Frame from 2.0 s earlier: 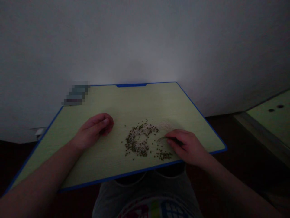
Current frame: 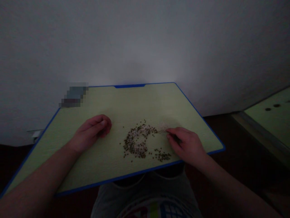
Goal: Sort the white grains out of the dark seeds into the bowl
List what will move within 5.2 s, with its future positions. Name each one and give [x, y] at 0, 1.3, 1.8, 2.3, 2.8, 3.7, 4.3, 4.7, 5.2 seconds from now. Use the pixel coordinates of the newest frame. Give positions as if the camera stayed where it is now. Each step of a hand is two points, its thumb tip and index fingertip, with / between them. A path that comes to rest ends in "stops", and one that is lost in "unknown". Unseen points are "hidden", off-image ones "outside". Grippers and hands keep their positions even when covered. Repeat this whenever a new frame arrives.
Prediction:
metal tweezers: [166, 131] [164, 130] [164, 131] [160, 137] [167, 129] [165, 132] [165, 135] [162, 138] [168, 128]
right hand: [170, 136]/[165, 132] [167, 134]/[161, 131] [166, 133]/[160, 130] [163, 139]/[157, 138] [170, 133]/[165, 130] [168, 135]/[163, 132] [168, 138]/[163, 136] [165, 140]/[160, 138] [170, 132]/[166, 128]

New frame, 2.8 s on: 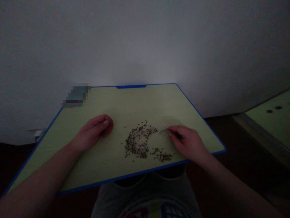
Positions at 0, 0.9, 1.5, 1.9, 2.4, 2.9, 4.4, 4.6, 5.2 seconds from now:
metal tweezers: [169, 130] [166, 133] [166, 136] [163, 139] [170, 129] [165, 132] [162, 135] [161, 134] [164, 131]
right hand: [171, 133]/[167, 130] [169, 136]/[164, 133] [170, 139]/[164, 137] [166, 141]/[161, 139] [171, 132]/[167, 129] [169, 135]/[164, 132] [164, 137]/[159, 135] [164, 137]/[159, 134] [166, 133]/[160, 131]

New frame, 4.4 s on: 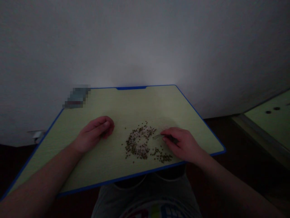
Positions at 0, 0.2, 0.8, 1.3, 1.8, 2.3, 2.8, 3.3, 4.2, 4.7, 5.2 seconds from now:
metal tweezers: [162, 136] [161, 135] [163, 131] [161, 134] [159, 136] [158, 140] [157, 139] [158, 145] [153, 141] [159, 145] [160, 147]
right hand: [164, 138]/[159, 135] [164, 138]/[159, 135] [165, 134]/[160, 131] [164, 138]/[159, 135] [161, 137]/[156, 136] [161, 140]/[156, 141] [160, 139]/[155, 140] [161, 144]/[155, 146] [158, 140]/[152, 142] [166, 144]/[160, 145] [165, 146]/[160, 148]

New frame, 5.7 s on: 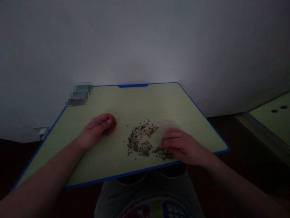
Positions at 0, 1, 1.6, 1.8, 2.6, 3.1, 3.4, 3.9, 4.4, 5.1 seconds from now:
metal tweezers: [161, 149] [161, 140] [168, 128] [171, 126] [168, 123] [161, 119] [149, 123] [155, 122] [174, 128] [172, 129]
right hand: [166, 147]/[161, 151] [166, 139]/[161, 141] [170, 131]/[165, 129] [173, 129]/[168, 127] [169, 126]/[166, 124] [164, 122]/[160, 121] [151, 126]/[148, 126] [157, 124]/[155, 124] [176, 133]/[171, 130] [175, 132]/[169, 131]

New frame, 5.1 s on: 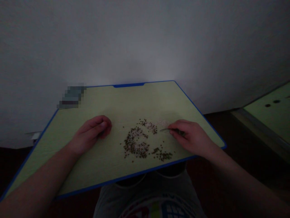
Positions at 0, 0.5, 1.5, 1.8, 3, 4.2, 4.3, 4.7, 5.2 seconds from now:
metal tweezers: [169, 129] [164, 129] [168, 136] [168, 135] [167, 132] [166, 130] stops
right hand: [172, 132]/[167, 131] [168, 129]/[162, 129] [173, 136]/[168, 137] [173, 137]/[167, 138] [172, 135]/[166, 133] [170, 132]/[165, 131] stops

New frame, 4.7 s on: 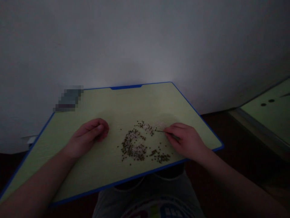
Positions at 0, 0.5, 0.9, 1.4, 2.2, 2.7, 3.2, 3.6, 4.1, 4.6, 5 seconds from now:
metal tweezers: [164, 131] [165, 131] [165, 125] [165, 124] [164, 133] [163, 132] [164, 136] [161, 135] [165, 130] [161, 132] [168, 129]
right hand: [168, 134]/[163, 132] [167, 132]/[162, 132] [165, 126]/[160, 125] [166, 127]/[162, 125] [166, 134]/[162, 134] [167, 134]/[162, 135] [167, 138]/[162, 138] [165, 137]/[160, 135] [167, 133]/[162, 132] [164, 135]/[159, 133] [170, 130]/[166, 129]

